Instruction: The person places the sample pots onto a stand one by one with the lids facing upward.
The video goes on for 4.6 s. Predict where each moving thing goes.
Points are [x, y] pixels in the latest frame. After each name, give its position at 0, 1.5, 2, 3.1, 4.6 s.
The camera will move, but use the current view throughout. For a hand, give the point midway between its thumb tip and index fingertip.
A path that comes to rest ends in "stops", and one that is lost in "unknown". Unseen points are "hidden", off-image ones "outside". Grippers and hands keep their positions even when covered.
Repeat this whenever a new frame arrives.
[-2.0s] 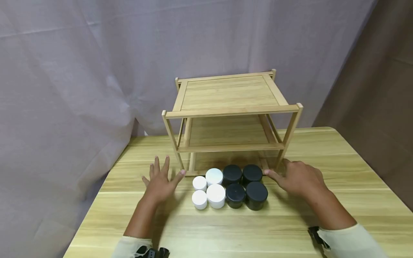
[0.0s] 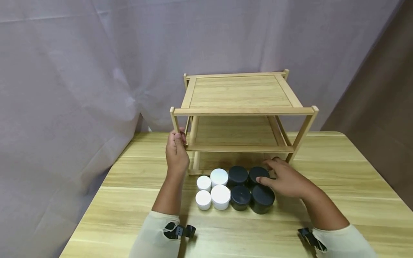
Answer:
large black sample pot: [258, 176] [258, 176] [260, 174] [268, 170] [281, 160]
right hand: [264, 171] [264, 175] [267, 174] [275, 167] [284, 153]

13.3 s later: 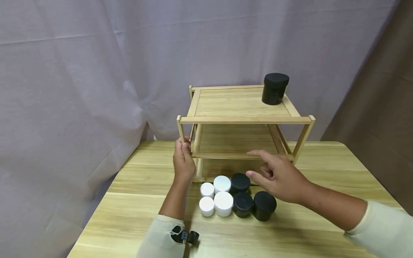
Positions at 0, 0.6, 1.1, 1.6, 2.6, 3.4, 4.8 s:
large black sample pot: [264, 206] [264, 206] [264, 206] [264, 206] [264, 206] [265, 206] [279, 188]
right hand: [251, 164] [254, 190] [265, 194] [267, 203] [268, 201] [269, 201] [282, 182]

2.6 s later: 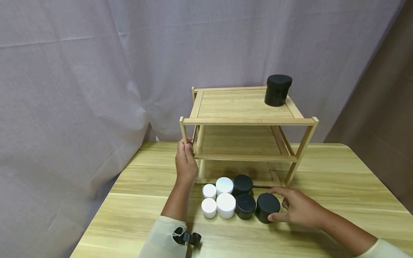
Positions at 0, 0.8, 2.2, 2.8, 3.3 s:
large black sample pot: [267, 208] [267, 208] [283, 190] [279, 171] [281, 152]
right hand: [271, 203] [271, 203] [285, 184] [283, 165] [286, 145]

